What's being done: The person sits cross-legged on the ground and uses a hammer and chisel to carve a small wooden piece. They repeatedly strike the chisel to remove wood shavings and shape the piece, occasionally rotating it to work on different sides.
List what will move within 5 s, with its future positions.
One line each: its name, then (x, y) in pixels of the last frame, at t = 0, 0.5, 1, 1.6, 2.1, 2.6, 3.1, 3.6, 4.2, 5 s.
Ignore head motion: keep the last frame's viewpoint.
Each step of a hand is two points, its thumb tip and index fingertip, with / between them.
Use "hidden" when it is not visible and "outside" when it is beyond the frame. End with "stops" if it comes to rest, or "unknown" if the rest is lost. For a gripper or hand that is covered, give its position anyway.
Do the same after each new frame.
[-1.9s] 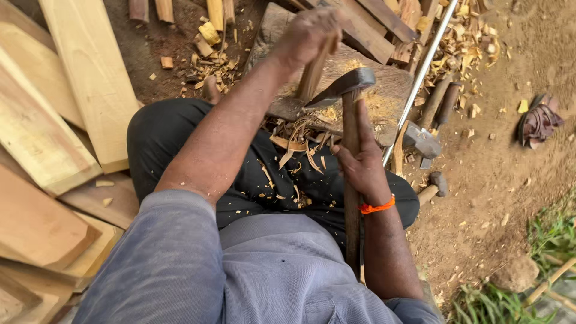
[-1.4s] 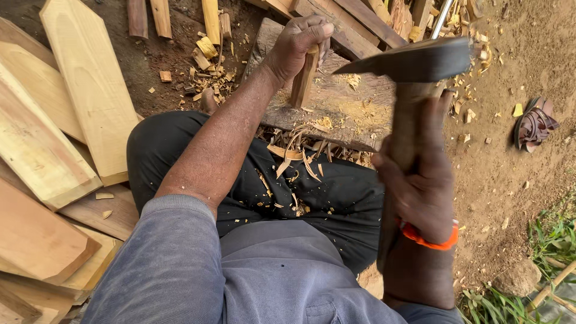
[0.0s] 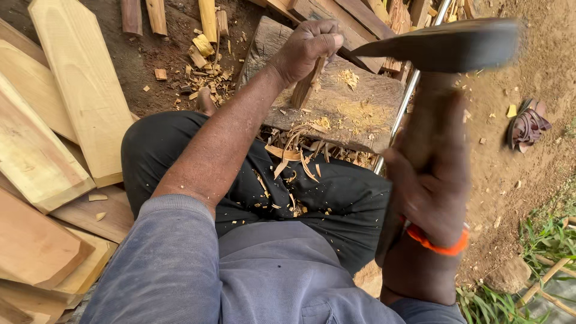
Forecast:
steel adze with wooden handle: (423, 131) (438, 139) (438, 142) (397, 138) (356, 138) (347, 142) (384, 128) (355, 132) (361, 132) (335, 143)
left hand: (341, 43)/(326, 53) (338, 42)/(325, 51) (339, 42)/(325, 52) (336, 40)/(326, 48) (335, 38)/(323, 47) (342, 38)/(329, 44) (343, 47)/(333, 53) (346, 44)/(336, 52) (339, 40)/(331, 49) (327, 32)/(322, 42)
right hand: (381, 158)/(435, 99) (377, 159)/(447, 95) (388, 171)/(451, 119) (368, 168)/(417, 115) (344, 158)/(368, 107) (338, 158)/(354, 108) (361, 148)/(409, 89) (348, 147)/(375, 85) (348, 150)/(377, 96) (329, 156)/(344, 99)

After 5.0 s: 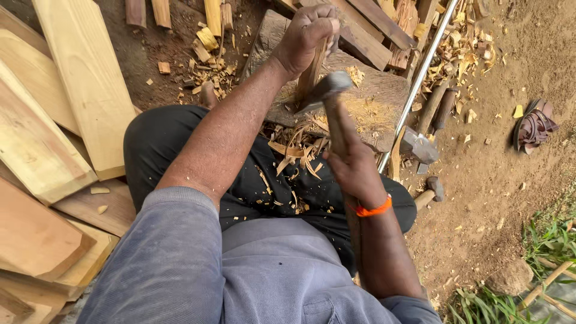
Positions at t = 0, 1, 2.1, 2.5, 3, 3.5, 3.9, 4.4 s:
short faceted wooden peg: (311, 72) (312, 77) (307, 64) (311, 60) (315, 71) (309, 70) (308, 65) (305, 67)
steel adze with wooden handle: (341, 140) (346, 137) (347, 145) (348, 145) (415, 139) (443, 127) (394, 121) (372, 131)
left hand: (336, 26)/(330, 37) (341, 31)/(330, 42) (329, 5)/(329, 36) outside/(331, 34) (340, 30)/(334, 45) (336, 28)/(331, 40) (331, 21)/(328, 37) (328, 21)/(326, 38)
right hand: (334, 153)/(351, 95) (337, 149)/(355, 92) (333, 160)/(355, 112) (335, 159)/(357, 112) (381, 159)/(432, 106) (395, 153)/(467, 105) (367, 145)/(410, 82) (354, 155)/(381, 97)

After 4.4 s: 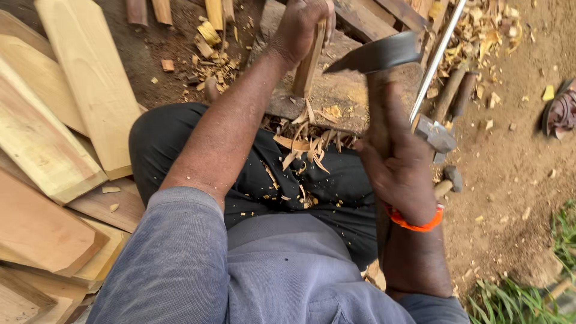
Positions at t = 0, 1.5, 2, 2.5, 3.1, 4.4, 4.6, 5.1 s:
short faceted wooden peg: (309, 62) (311, 61) (307, 53) (306, 47) (319, 110) (314, 213) stops
steel adze with wooden handle: (379, 124) (386, 126) (395, 111) (370, 131) (396, 104) (396, 119) (399, 118) (398, 111)
left hand: (329, 13)/(329, 31) (339, 11)/(333, 27) outside/(331, 15) outside/(318, 3) (299, 130)/(302, 108) (305, 223)/(305, 204) (311, 226)/(306, 211) (306, 224)/(309, 205)
right hand: (362, 150)/(386, 88) (365, 146)/(400, 90) (368, 137)/(407, 74) (360, 143)/(382, 92) (376, 132)/(405, 77) (374, 138)/(414, 84) (374, 138)/(418, 83) (375, 130)/(418, 79)

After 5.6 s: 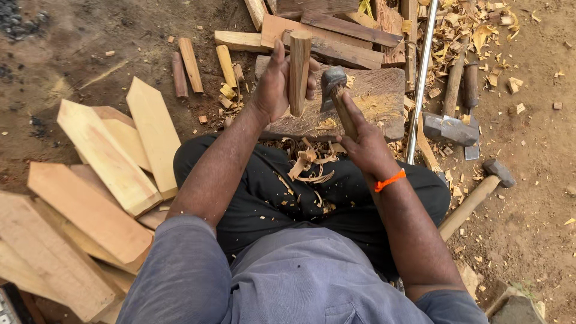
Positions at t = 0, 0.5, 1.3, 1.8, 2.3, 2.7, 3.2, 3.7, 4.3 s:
short faceted wooden peg: (298, 72) (304, 76) (304, 83) stops
steel adze with wooden handle: (347, 122) (355, 124) (369, 91) (377, 85) (378, 88) (351, 99) (349, 91) (348, 115) (346, 133)
left hand: (280, 52)/(314, 70) (306, 46)/(313, 54) (307, 50)/(315, 62) (306, 52)/(314, 63) (307, 50)/(314, 61) (303, 48)/(308, 61) (301, 52)/(308, 62) (300, 48)/(308, 59) (307, 46)/(313, 54)
right hand: (341, 139)/(348, 93) (345, 142)/(359, 94) (351, 117)/(376, 49) (357, 110)/(388, 36) (356, 116)/(387, 48) (345, 118)/(359, 58) (337, 113)/(349, 47) (338, 138)/(343, 85) (337, 146)/(346, 98)

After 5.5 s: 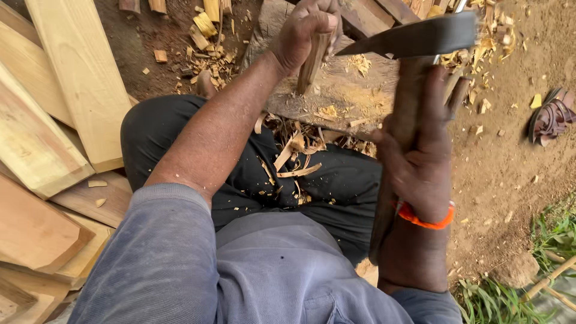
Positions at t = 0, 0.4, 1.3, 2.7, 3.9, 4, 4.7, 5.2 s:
short faceted wooden peg: (312, 62) (315, 54) (314, 61) (312, 58) (311, 56) (316, 52) (309, 51) (314, 52)
steel adze with wooden handle: (406, 112) (365, 125) (436, 126) (420, 116) (340, 132) (348, 129) (368, 117) (390, 126)
left hand: (335, 26)/(332, 31) (330, 16)/(334, 20) (329, 19)/(333, 30) (333, 16)/(331, 29) (326, 8)/(327, 23) (328, 8)/(330, 24) (323, 12)/(324, 21) (331, 2)/(334, 27)
right hand: (373, 138)/(428, 75) (350, 150)/(377, 95) (391, 151)/(461, 95) (375, 146)/(428, 83) (331, 141)/(349, 86) (334, 143)/(351, 90) (349, 142)/(378, 85) (357, 142)/(388, 86)

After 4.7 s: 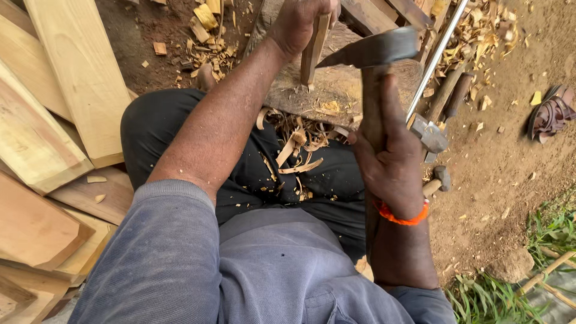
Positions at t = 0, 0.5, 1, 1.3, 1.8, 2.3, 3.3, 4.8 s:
short faceted wooden peg: (314, 49) (320, 50) (322, 43) (322, 56) (323, 54) (323, 60) (319, 60) (316, 55)
steel adze with wooden handle: (373, 119) (395, 129) (357, 135) (409, 126) (383, 120) (430, 118) (420, 123) (349, 124)
left hand: (331, 10)/(331, 19) outside/(341, 25) outside/(344, 16) (347, 15)/(342, 24) (349, 16)/(342, 22) (349, 25)/(340, 30) (348, 23)/(342, 29) (346, 16)/(340, 24)
right hand: (353, 143)/(386, 87) (361, 144)/(396, 88) (344, 153)/(370, 102) (376, 156)/(428, 98) (359, 148)/(395, 89) (391, 147)/(461, 86) (383, 149)/(440, 93) (345, 137)/(370, 79)

